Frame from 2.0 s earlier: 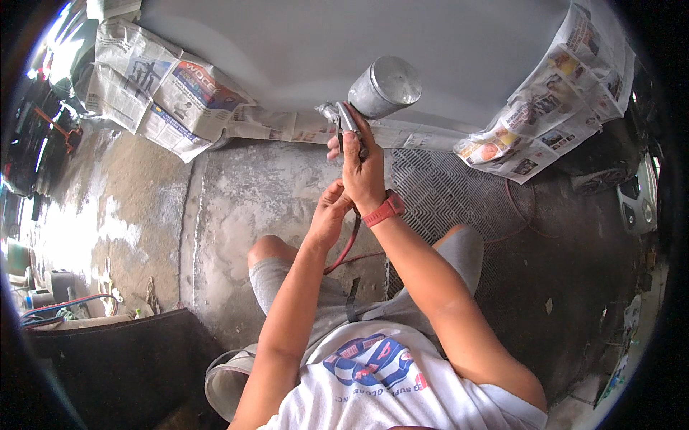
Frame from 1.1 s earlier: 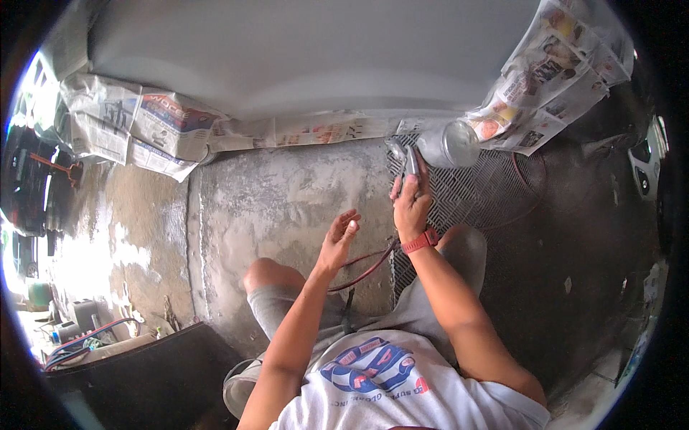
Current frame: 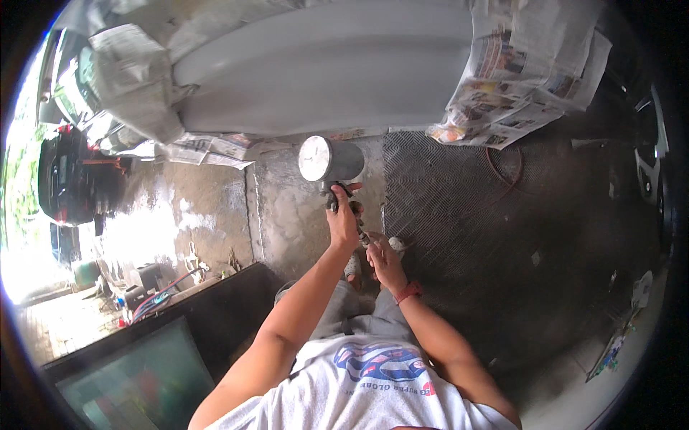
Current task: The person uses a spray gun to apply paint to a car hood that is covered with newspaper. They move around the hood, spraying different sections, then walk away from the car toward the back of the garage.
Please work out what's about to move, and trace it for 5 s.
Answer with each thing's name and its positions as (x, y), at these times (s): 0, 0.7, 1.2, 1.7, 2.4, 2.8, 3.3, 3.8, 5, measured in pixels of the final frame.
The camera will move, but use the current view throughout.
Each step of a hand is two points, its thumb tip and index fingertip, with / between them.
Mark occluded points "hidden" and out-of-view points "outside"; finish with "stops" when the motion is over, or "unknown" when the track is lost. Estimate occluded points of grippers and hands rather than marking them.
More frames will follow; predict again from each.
metal spray gun with paint cup: (334, 174) (457, 192) (525, 218) (476, 219) (530, 190) (573, 183) (605, 187) (646, 168) hidden
red air hose: (375, 269) (393, 305) (517, 354) (520, 191) stops
left hand: (333, 184)/(351, 187) (447, 216)/(462, 237) (522, 230)/(513, 237) (468, 231)/(449, 218) (524, 206)/(524, 191) (575, 186)/(566, 177) (608, 186)/(598, 180) (646, 167)/(641, 162) unknown
right hand: (369, 246)/(364, 242) (425, 274)/(419, 274) (549, 351)/(552, 352) (568, 349)/(568, 348) (559, 317)/(557, 315) (586, 294)/(586, 293) (621, 266)/(618, 271) (632, 249)/(628, 256) unknown

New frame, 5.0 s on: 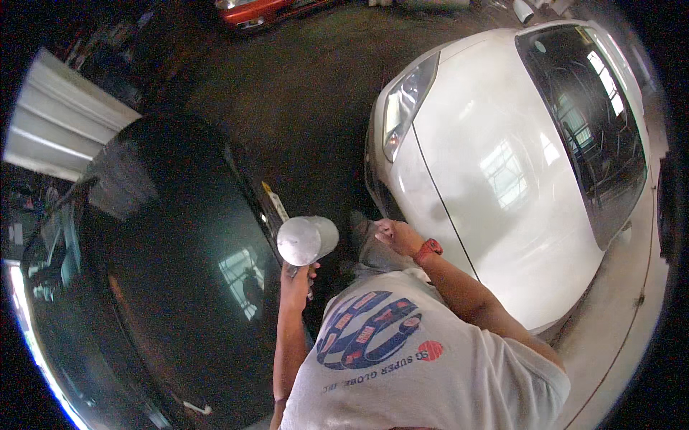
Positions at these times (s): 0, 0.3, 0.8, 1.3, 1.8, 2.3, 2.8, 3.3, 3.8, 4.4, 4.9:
metal spray gun with paint cup: (304, 247) (273, 170) (290, 63) (344, 5) (357, 17) outside outside outside outside outside outside
left hand: (307, 259)/(307, 254) (281, 176)/(279, 180) (293, 62)/(289, 71) (343, 4)/(336, 12) (357, 12)/(351, 20) outside outside outside outside outside outside
right hand: (376, 237)/(376, 224) (355, 156)/(355, 150) (378, 65)/(382, 67) (418, 73)/(420, 79) (456, 21)/(458, 26) (469, 44)/(471, 51) (489, 25)/(490, 30) (500, 21)/(501, 26) (505, 19)/(505, 22) (511, 2)/(513, 5) (519, 15)/(520, 18)

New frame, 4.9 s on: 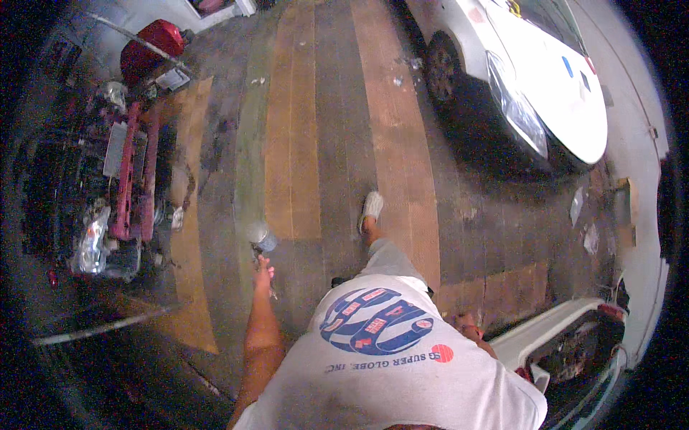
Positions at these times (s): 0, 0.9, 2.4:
metal spray gun with paint cup: (261, 242) (268, 98) outside
left hand: (262, 257)/(272, 262) (262, 99)/(271, 105) outside
right hand: (451, 311)/(455, 308) (403, 89)/(407, 94) outside

